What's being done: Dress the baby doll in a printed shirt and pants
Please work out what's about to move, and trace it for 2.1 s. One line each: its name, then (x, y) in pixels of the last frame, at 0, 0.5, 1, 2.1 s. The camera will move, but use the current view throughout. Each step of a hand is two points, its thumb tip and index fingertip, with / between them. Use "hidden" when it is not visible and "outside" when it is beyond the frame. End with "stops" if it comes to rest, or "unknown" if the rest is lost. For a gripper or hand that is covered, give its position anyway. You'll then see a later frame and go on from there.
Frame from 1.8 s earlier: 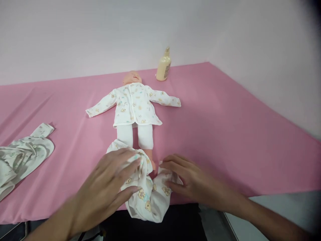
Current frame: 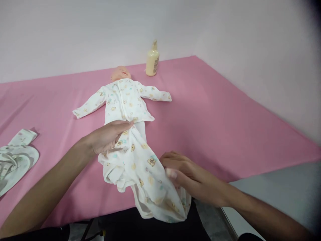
white printed baby pants: (140, 173) (141, 164) (137, 165) (137, 159)
left hand: (135, 123)/(132, 135) (136, 132)/(136, 139) (134, 133)/(133, 133) (120, 116)/(140, 132)
right hand: (160, 168)/(175, 185) (147, 137)/(162, 147) (154, 152)/(155, 154) (156, 135)/(153, 139)

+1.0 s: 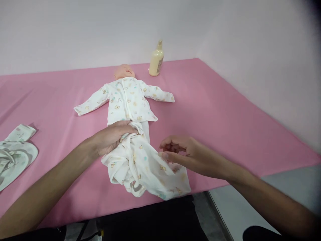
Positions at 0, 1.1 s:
left hand: (140, 133)/(138, 132) (125, 114)/(146, 131)
right hand: (161, 152)/(161, 154) (164, 135)/(160, 139)

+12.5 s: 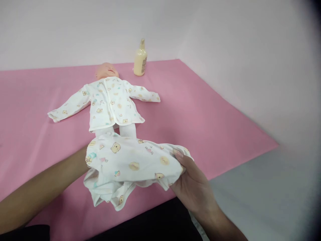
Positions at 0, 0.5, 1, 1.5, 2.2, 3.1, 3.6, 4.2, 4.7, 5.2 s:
white printed baby pants: (133, 166) (127, 168) (129, 172) (128, 182) (129, 174) (129, 179) (131, 184) (122, 193) (124, 207) (126, 200)
right hand: (173, 151)/(165, 147) (161, 167)/(158, 155) (160, 167)/(156, 169) (148, 185)/(134, 175) (163, 166)/(153, 163) (149, 168)/(138, 168) (137, 172)/(126, 162) (132, 184)/(125, 168) (142, 212)/(121, 197) (148, 204)/(125, 195)

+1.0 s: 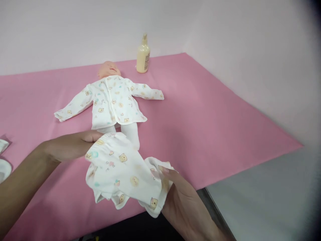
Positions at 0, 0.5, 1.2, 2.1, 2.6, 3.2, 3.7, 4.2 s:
white printed baby pants: (127, 171) (127, 182) (127, 174) (127, 179) (129, 184) (120, 193) (122, 206) (125, 199)
left hand: (107, 144)/(114, 148) (115, 157)/(122, 149) (113, 135)/(124, 140) (121, 164)/(120, 161) unknown
right hand: (160, 168)/(155, 169) (146, 186)/(134, 174) (163, 167)/(153, 163) (147, 168)/(136, 169) (135, 172)/(124, 162) (129, 185)/(124, 168) (139, 212)/(120, 196) (146, 204)/(125, 194)

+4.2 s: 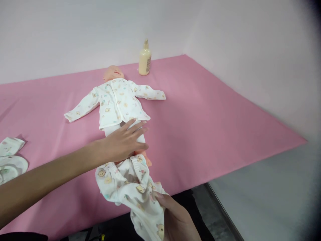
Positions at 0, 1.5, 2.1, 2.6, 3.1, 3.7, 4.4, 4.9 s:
white printed baby pants: (133, 187) (149, 177) (150, 172) (145, 169) (143, 168) (142, 163) stops
left hand: (135, 148)/(144, 149) (136, 148)/(150, 147) (141, 147)/(151, 143) (142, 142)/(153, 139) (134, 147)/(145, 144) (133, 136)/(135, 133) (123, 131)/(129, 126) (138, 165)/(138, 161)
right hand: (153, 191)/(133, 184) (180, 174)/(162, 168) (171, 173)/(163, 154) (163, 165)/(159, 159) unknown

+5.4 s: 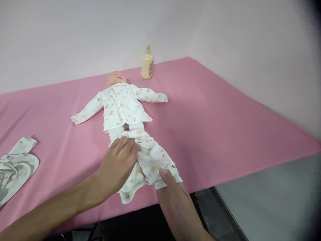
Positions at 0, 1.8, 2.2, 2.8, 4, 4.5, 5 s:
white printed baby pants: (142, 162) (147, 157) (145, 159) (144, 160) (139, 164) stops
left hand: (130, 153)/(132, 158) (141, 167)/(150, 145) (149, 175)/(150, 154) (131, 164)/(141, 155) (126, 147)/(133, 145) (124, 151)/(130, 151) (117, 150)/(120, 146)

